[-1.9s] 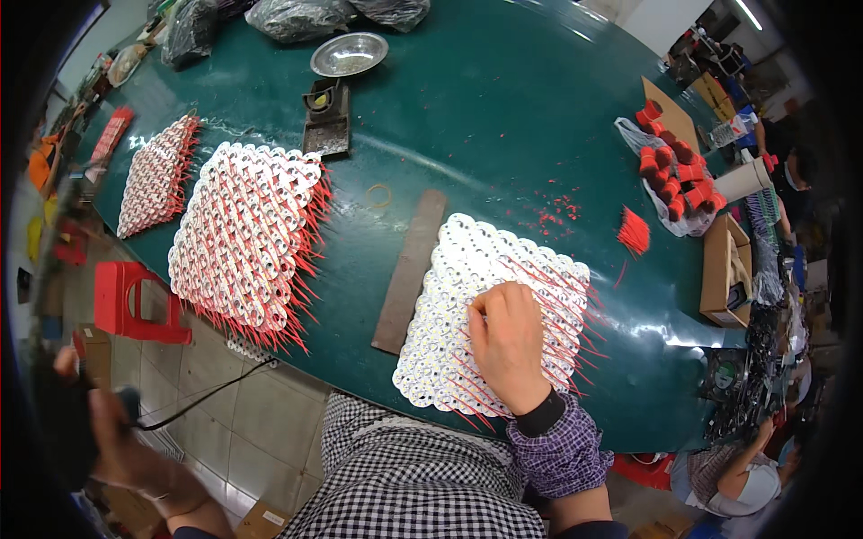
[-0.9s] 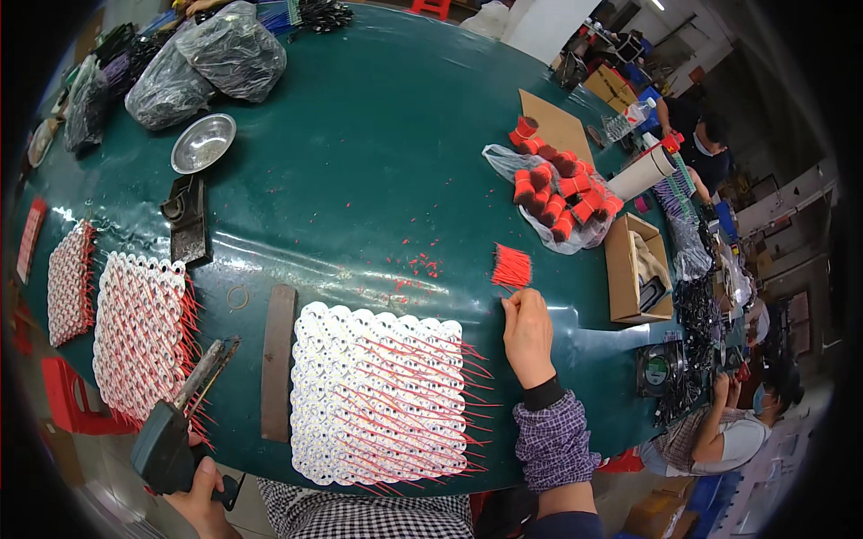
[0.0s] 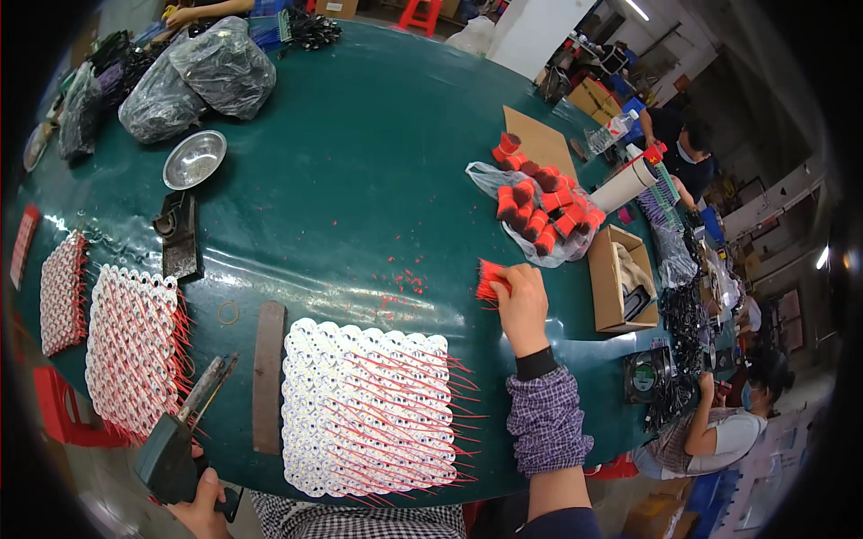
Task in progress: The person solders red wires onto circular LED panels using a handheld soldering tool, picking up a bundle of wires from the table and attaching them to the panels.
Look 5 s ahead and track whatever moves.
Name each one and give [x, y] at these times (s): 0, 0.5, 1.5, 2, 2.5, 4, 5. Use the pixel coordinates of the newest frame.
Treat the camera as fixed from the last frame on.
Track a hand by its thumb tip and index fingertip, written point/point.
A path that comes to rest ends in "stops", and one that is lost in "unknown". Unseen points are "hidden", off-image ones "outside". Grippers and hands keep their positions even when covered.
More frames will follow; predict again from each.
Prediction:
dark green soldering gun: [174, 445] [183, 439] [194, 458] [193, 432] [197, 400] [279, 418] [268, 427]
small bunch of red wires: [491, 280] [485, 281] [482, 275] [507, 276] [356, 319] [342, 360] [337, 366]
left hand: [200, 470]/[172, 439] [206, 466]/[175, 437] [222, 487]/[191, 458] [225, 467]/[197, 434] [228, 439]/[210, 405] [281, 450]/[270, 425] [273, 451]/[262, 433]
right hand: [499, 281]/[504, 274] [490, 280]/[495, 278] [490, 275]/[485, 266] [462, 291]/[465, 292] [364, 337]/[346, 331] [359, 372]/[346, 352] [356, 377]/[340, 361]

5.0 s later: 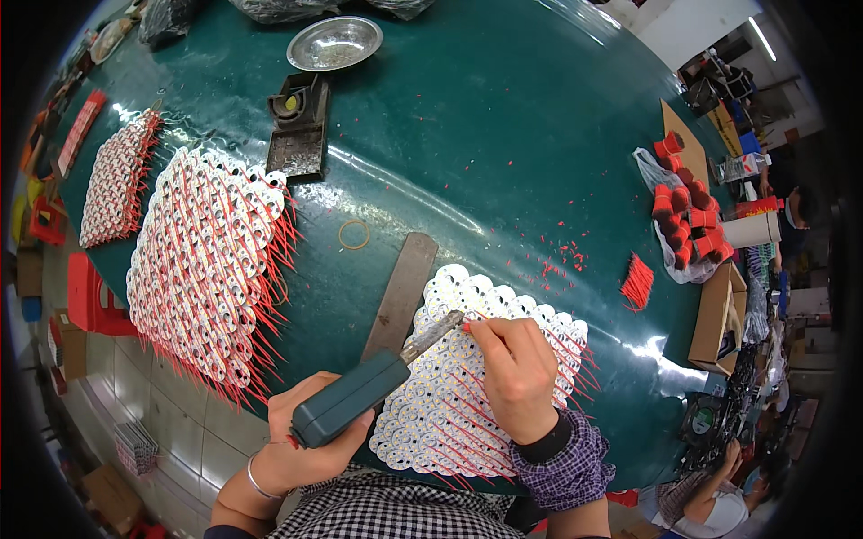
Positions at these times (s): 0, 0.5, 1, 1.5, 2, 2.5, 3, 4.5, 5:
dark green soldering gun: [369, 385] [372, 386] [352, 396] [367, 400] [376, 402] [359, 408] [354, 408] [356, 382] [390, 371]
small bunch of red wires: [471, 327] [470, 327] [476, 347] [474, 346] [475, 348] [475, 347] [469, 355] [484, 328] [479, 322]
left hand: [367, 414]/[360, 391] [369, 416]/[362, 393] [358, 428]/[352, 404] [366, 428]/[361, 407] [372, 429]/[366, 412] [365, 432]/[360, 421] [357, 438]/[351, 417] [360, 417]/[353, 387] [384, 403]/[378, 383]
right hand: [487, 344]/[480, 324] [485, 342]/[478, 324] [489, 366]/[489, 344] [487, 364]/[484, 342] [487, 366]/[486, 345] [487, 365]/[487, 344] [480, 375]/[479, 353] [503, 346]/[498, 325] [494, 342]/[490, 316]

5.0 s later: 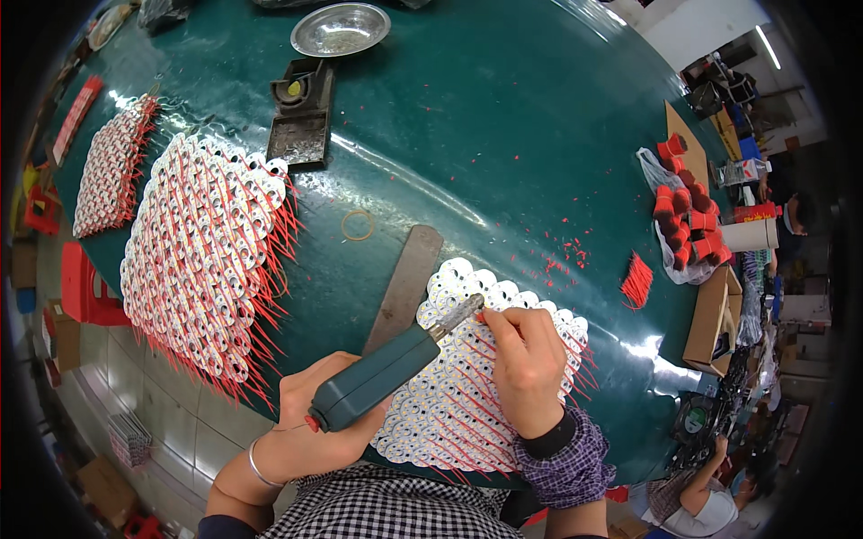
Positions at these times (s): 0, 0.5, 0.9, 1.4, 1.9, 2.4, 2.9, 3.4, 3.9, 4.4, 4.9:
dark green soldering gun: [392, 367] [383, 370] [341, 367] [353, 369] [381, 375] [383, 374] [357, 374] [349, 361] [365, 365] [358, 367] [347, 368]
small bunch of red wires: [481, 317] [478, 316] [502, 313] [472, 321] [472, 322] [472, 322] [471, 321] [466, 307] [460, 309] stops
left hand: [385, 398]/[380, 379] [380, 402]/[374, 383] [352, 403]/[345, 376] [354, 403]/[345, 377] [375, 411]/[368, 388] [373, 409]/[367, 390] [358, 407]/[353, 382] [351, 394]/[344, 366] [363, 396]/[353, 379] [357, 397]/[347, 383] [349, 402]/[343, 376]
right hand: [495, 337]/[493, 311] [493, 336]/[492, 311] [514, 332]/[513, 309] [485, 331]/[482, 318] [483, 342]/[483, 318] unknown

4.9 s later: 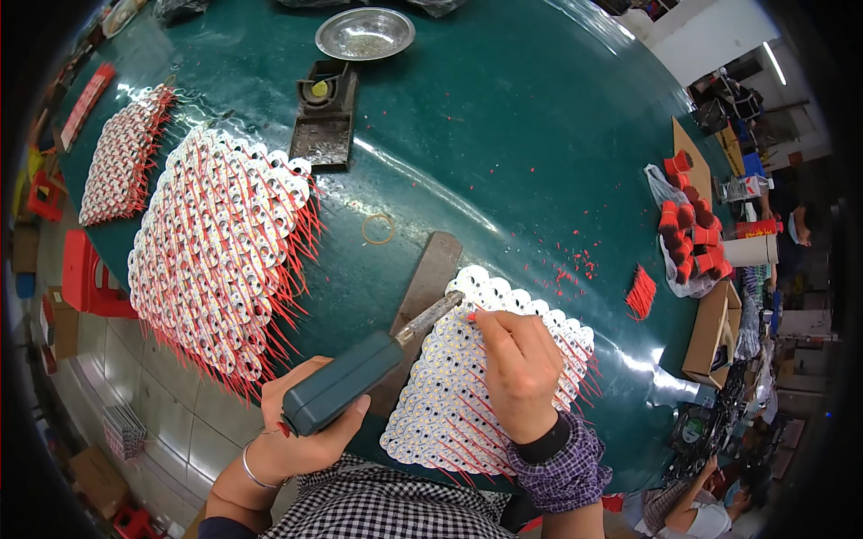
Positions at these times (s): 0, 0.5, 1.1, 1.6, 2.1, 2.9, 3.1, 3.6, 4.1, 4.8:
dark green soldering gun: [361, 369] [365, 371] [368, 374] [342, 379] [353, 387] [365, 393] [346, 397] [352, 397] [354, 398] [346, 412]
small bunch of red wires: [472, 318] [469, 318] [466, 316] [466, 315] [466, 336] [464, 336] [463, 336] [456, 341] [454, 340] [460, 359]
left hand: [362, 403]/[357, 377] [365, 404]/[357, 378] [363, 404]/[357, 388] [351, 410]/[349, 389] [357, 419]/[353, 393] [363, 420]/[353, 409] [354, 426]/[349, 411] [352, 427]/[348, 405] [352, 426]/[346, 412] [349, 442]/[344, 417]
right hand: [487, 337]/[485, 314] [486, 334]/[479, 317] [483, 337]/[479, 312] [477, 334]/[478, 313] [480, 354]/[478, 336] [480, 352]/[475, 335] [476, 354]/[476, 332] [471, 356]/[468, 343] [471, 355]/[465, 340] [472, 377]/[470, 360]

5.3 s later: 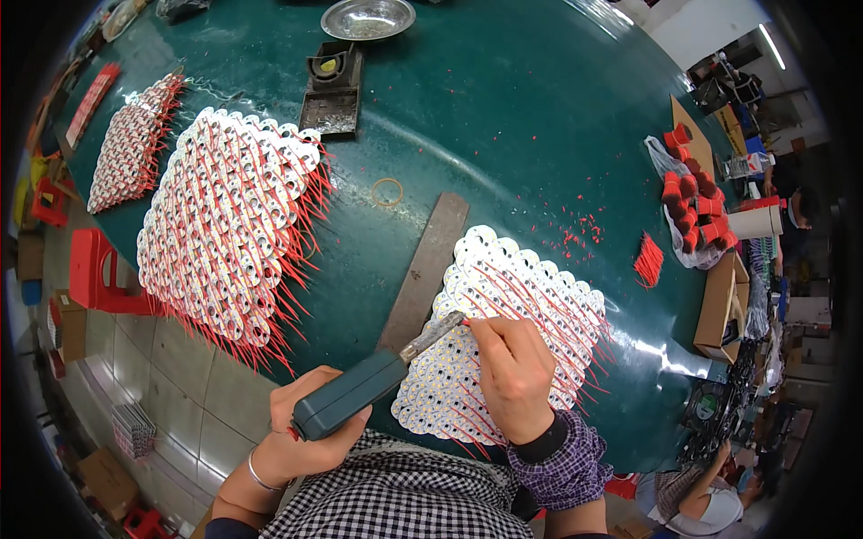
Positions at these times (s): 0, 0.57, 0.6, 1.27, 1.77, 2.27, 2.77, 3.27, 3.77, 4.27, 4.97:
dark green soldering gun: [367, 381] [340, 384] [339, 383] [355, 387] [354, 386] [340, 392] [350, 401] [355, 406] [359, 405] [336, 410] [348, 409]
small bunch of red wires: [468, 322] [469, 325] [470, 326] [458, 329] [458, 328] [459, 333] [462, 343] [462, 346] [462, 347] [463, 348] [451, 349]
left hand: [364, 409]/[356, 393] [352, 416]/[346, 389] [350, 416]/[344, 387] [355, 416]/[348, 396] [352, 414]/[343, 402] [346, 423]/[340, 401] [351, 427]/[344, 407] [356, 430]/[350, 416] [356, 428]/[347, 416] [345, 436]/[340, 419] [348, 434]/[341, 418]
right hand: [485, 344]/[480, 322] [483, 344]/[480, 323] [482, 345]/[480, 324] [477, 352]/[469, 329] [476, 350]/[470, 328] [477, 355]/[471, 332] [476, 366]/[473, 345] [473, 367]/[472, 348] [474, 368]/[472, 349] [475, 368]/[475, 349] [464, 369]/[461, 352]

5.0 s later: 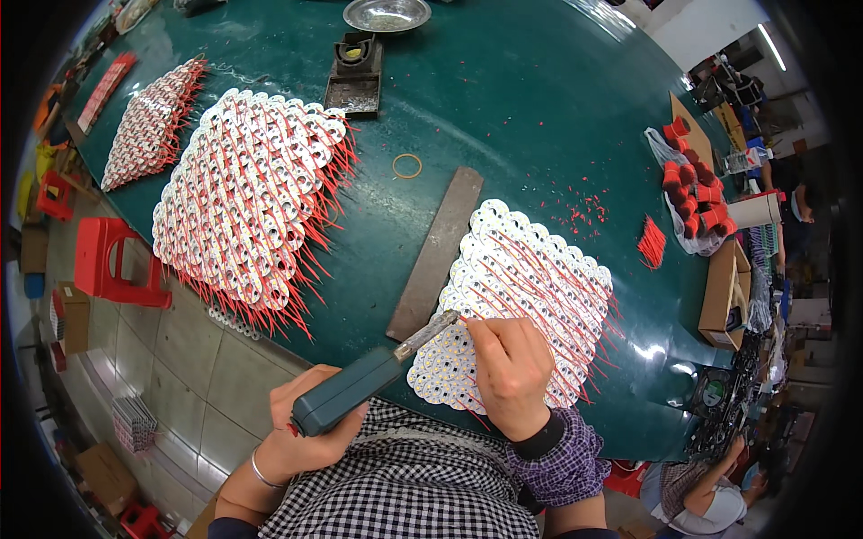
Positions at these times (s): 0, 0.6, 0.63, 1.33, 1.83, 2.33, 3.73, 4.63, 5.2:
dark green soldering gun: [363, 379] [347, 385] [346, 385] [362, 394] [362, 395] [330, 390] [293, 376] [307, 389] [322, 405]
small bunch of red wires: [467, 319] [467, 318] [466, 319] [469, 337] [468, 339] hidden hidden hidden hidden
left hand: [362, 406]/[355, 387] [356, 412]/[348, 395] [355, 414]/[348, 396] [361, 418]/[354, 401] [361, 418]/[352, 407] [347, 419]/[339, 399] [312, 398]/[294, 368] [327, 416]/[308, 385] [346, 431]/[334, 415]
right hand: [478, 340]/[476, 321] [480, 339]/[479, 323] [480, 339]/[479, 323] [479, 352]/[477, 340] [479, 354]/[476, 342] [532, 342]/[532, 331] [639, 250]/[645, 249] [643, 257]/[644, 256] [638, 277]/[637, 281]

